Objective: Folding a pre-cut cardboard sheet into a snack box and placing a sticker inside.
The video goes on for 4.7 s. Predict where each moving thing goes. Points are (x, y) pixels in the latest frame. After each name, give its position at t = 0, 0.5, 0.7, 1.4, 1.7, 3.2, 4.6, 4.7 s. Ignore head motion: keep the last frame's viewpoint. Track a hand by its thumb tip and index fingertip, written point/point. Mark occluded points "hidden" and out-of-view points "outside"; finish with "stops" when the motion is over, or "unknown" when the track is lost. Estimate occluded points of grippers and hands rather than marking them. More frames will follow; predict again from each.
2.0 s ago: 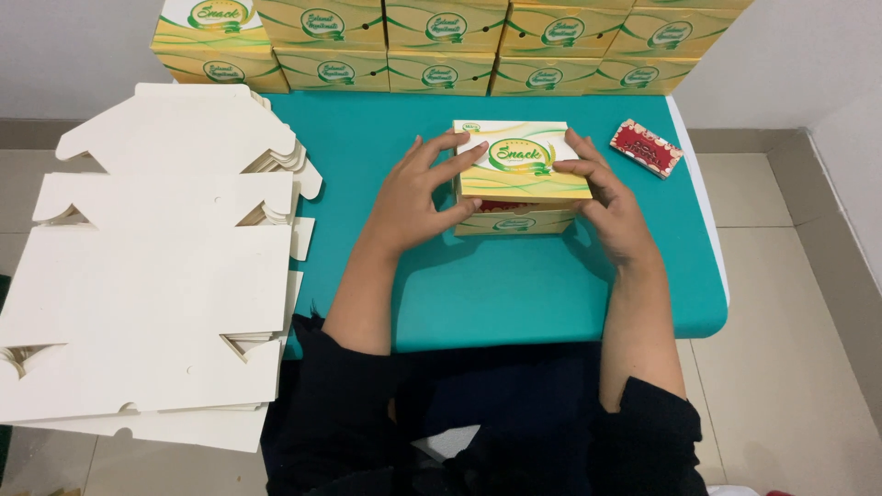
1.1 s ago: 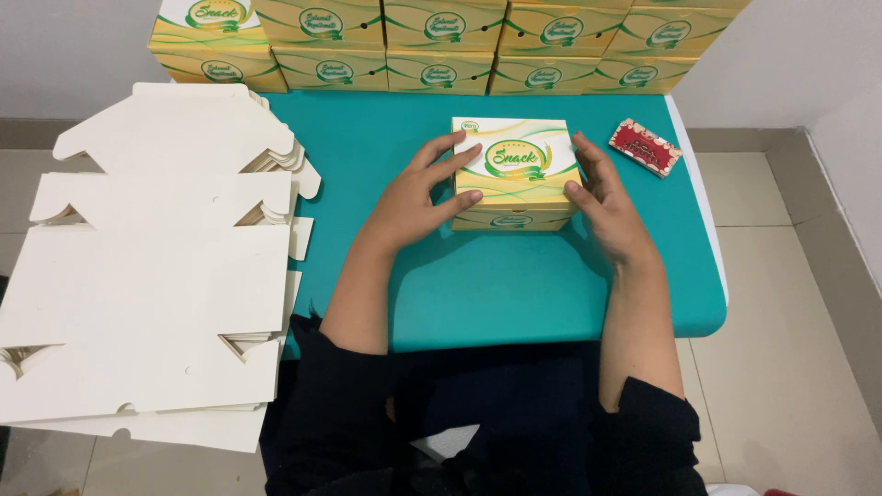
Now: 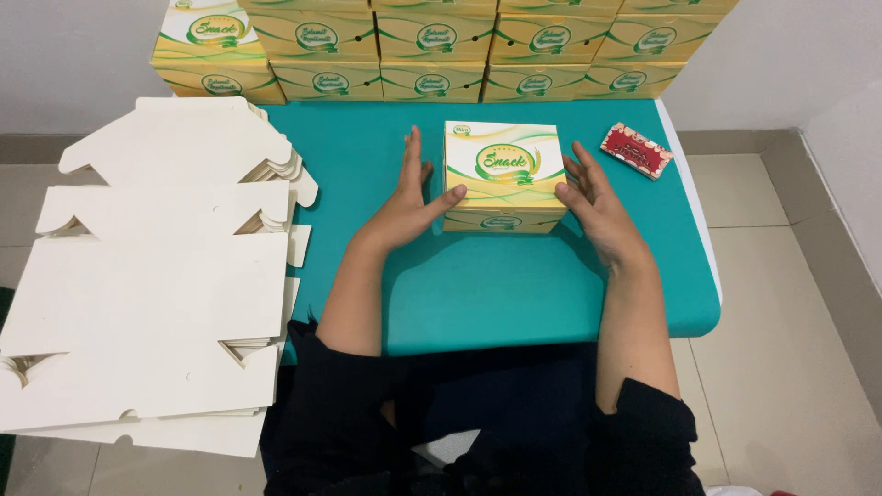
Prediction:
yellow and white snack box: (503, 175) (503, 171) (501, 178) (275, 162) (135, 109) (156, 5) stops
pre-cut cardboard sheet: (157, 265) (157, 265) (157, 265) (157, 265) (157, 265) (152, 241) (420, 261) (457, 265)
left hand: (467, 184)/(417, 128) (470, 183)/(434, 142) (464, 181)/(433, 152) (321, 276)/(195, 205) (174, 186)/(79, 136) (115, 374)/(66, 291) (359, 388)/(373, 353) (403, 391)/(423, 360)
right hand: (556, 185)/(576, 146) (558, 182)/(578, 146) (561, 213)/(562, 200) (396, 251)/(409, 184) (263, 183)/(260, 118) (260, 399)/(220, 325) (534, 375)/(504, 357) (564, 387)/(542, 367)

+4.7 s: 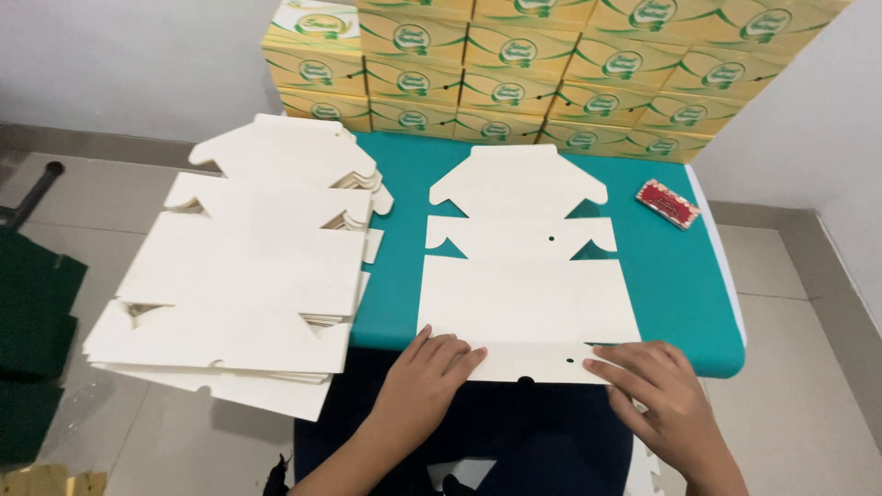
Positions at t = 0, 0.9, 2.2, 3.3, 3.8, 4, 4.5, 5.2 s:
pre-cut cardboard sheet: (521, 266) (538, 251) (530, 253) (534, 243) (526, 242) (526, 248) stops
left hand: (461, 375)/(481, 349) (536, 367)/(520, 312) (511, 359)/(503, 320) (544, 342)/(527, 281) (548, 351)/(522, 285) (547, 355)/(524, 291) (535, 366)/(518, 297) (525, 343)/(487, 301)
right hand: (608, 387)/(589, 367) (543, 363)/(556, 312) (554, 358)/(551, 309) (576, 228)/(566, 214) (562, 244)/(563, 220) (556, 254)/(549, 229) (573, 317)/(573, 294) (625, 318)/(614, 313)

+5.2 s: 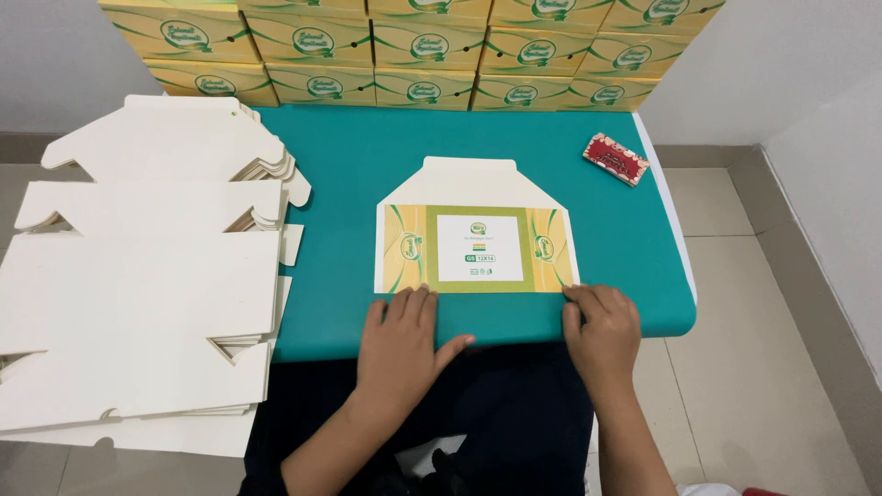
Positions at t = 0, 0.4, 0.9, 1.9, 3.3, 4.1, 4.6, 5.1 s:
pre-cut cardboard sheet: (475, 237) (481, 236) (496, 243) (475, 213) (475, 214) (575, 134) (491, 245) (489, 242)
left hand: (474, 339)/(432, 294) (431, 292)/(377, 238) (411, 308)/(394, 267) (488, 352)/(454, 285) (475, 344)/(453, 281) (407, 298)/(381, 245) (374, 321)/(388, 300) (374, 279)/(360, 257)
right hand: (579, 299)/(567, 295) (542, 298)/(585, 263) (562, 302)/(598, 275) (483, 296)/(489, 265) (545, 274)/(541, 273) (622, 264)/(621, 265) (469, 336)/(462, 298) (405, 324)/(395, 292)

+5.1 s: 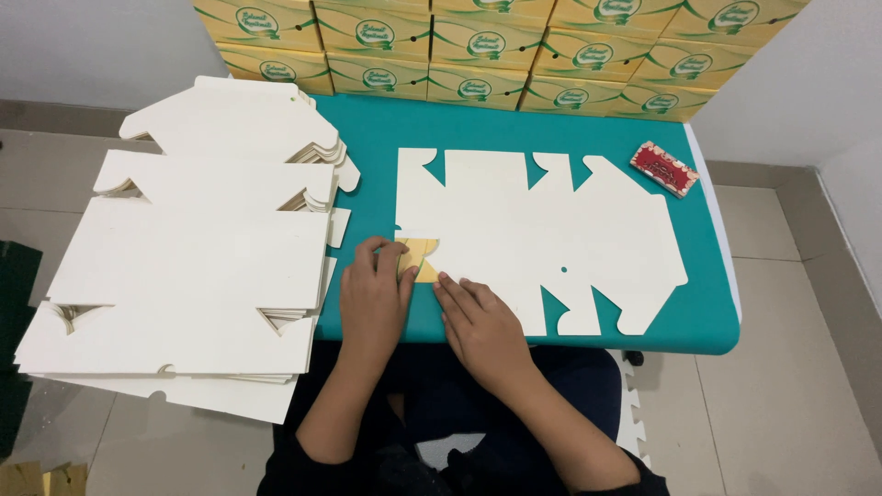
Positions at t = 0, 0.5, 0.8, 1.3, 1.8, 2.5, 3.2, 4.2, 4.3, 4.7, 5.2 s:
left hand: (414, 269)/(403, 247) (423, 315)/(423, 283) (426, 307)/(431, 276) (424, 312)/(433, 276) (425, 312)/(445, 276) (431, 311)/(443, 279) (445, 321)/(439, 286) (525, 339)/(536, 293) (530, 336)/(540, 291) (537, 329)/(535, 290) (544, 335)/(529, 292)
right hand: (442, 314)/(435, 282) (432, 302)/(425, 275) (455, 311)/(447, 276) (486, 288)/(483, 254) (487, 268)/(485, 256) (518, 299)/(508, 281) (502, 308)/(512, 281) (570, 294)/(607, 250) (565, 288)/(610, 249) (556, 290)/(559, 284) (565, 322)/(548, 290)

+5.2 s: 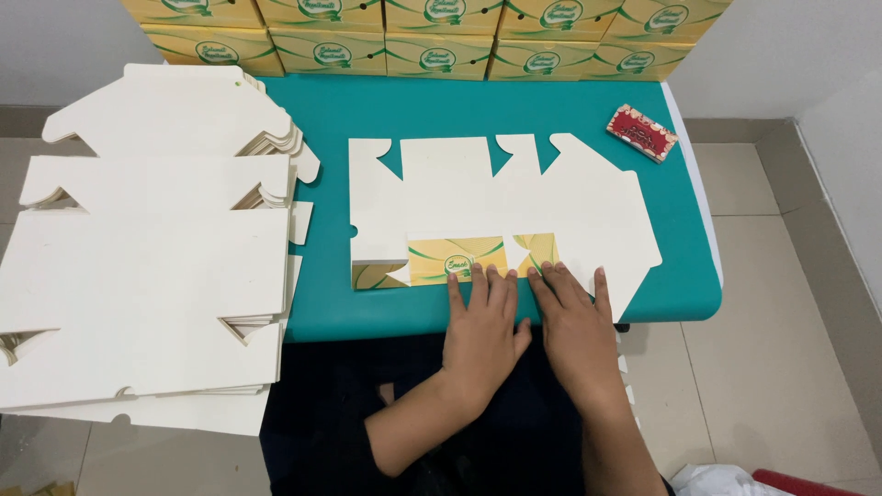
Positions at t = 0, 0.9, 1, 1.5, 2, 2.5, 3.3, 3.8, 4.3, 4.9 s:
pre-cut cardboard sheet: (500, 216) (501, 216) (501, 215) (503, 212) (505, 213) (501, 213) (505, 212) (505, 213) (490, 219) (474, 224)
left hand: (526, 319)/(509, 276) (532, 340)/(507, 270) (531, 342)/(506, 271) (534, 346)/(509, 271) (536, 346)/(514, 275) (533, 344)/(512, 276) (535, 332)/(519, 275) (520, 337)/(498, 267) (532, 365)/(494, 276) (535, 361)/(491, 276)
right hand: (547, 305)/(528, 273) (609, 315)/(626, 278) (617, 292)/(638, 262) (601, 262)/(610, 252) (605, 281)/(603, 266) (574, 280)/(584, 264) (621, 279)/(627, 262) (653, 327)/(646, 293) (616, 324)/(615, 299) (595, 342)/(591, 326)

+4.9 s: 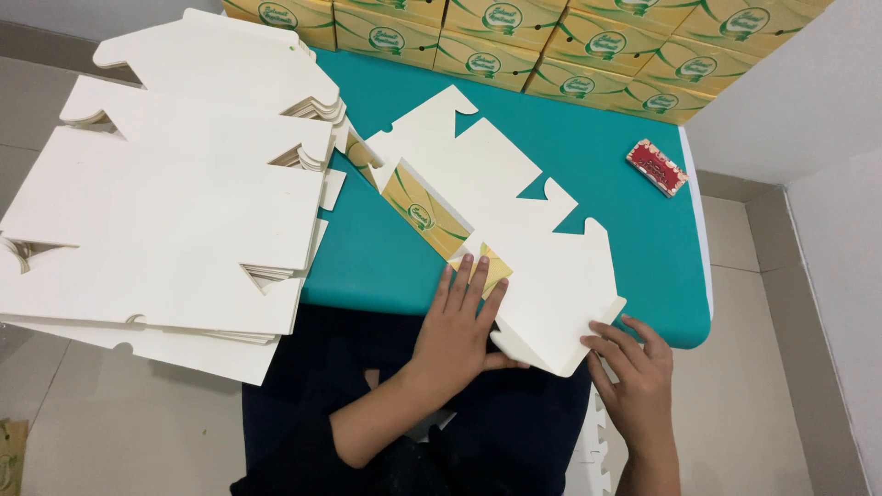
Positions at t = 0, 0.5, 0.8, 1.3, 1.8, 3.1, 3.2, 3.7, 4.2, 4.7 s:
pre-cut cardboard sheet: (491, 227) (522, 234) (533, 221) (537, 216) (532, 213) (520, 264) (520, 261) (541, 245) (544, 250) (543, 254)
left hand: (530, 367)/(501, 279) (492, 305)/(484, 267) (474, 356)/(474, 329) (464, 330)/(468, 324) (461, 329)/(465, 322) (381, 272)/(381, 253) (380, 265)/(377, 230) (396, 267)/(395, 245) (417, 285)/(410, 255) (419, 287)/(397, 260)
right hand: (589, 358)/(587, 342) (513, 377)/(516, 368) (503, 352)/(504, 342) (491, 341)/(495, 329) (497, 334)/(497, 322) (503, 385)/(493, 355) (501, 367)/(488, 346) (462, 269)/(465, 229) (419, 276)/(412, 262) (453, 295)/(447, 275)

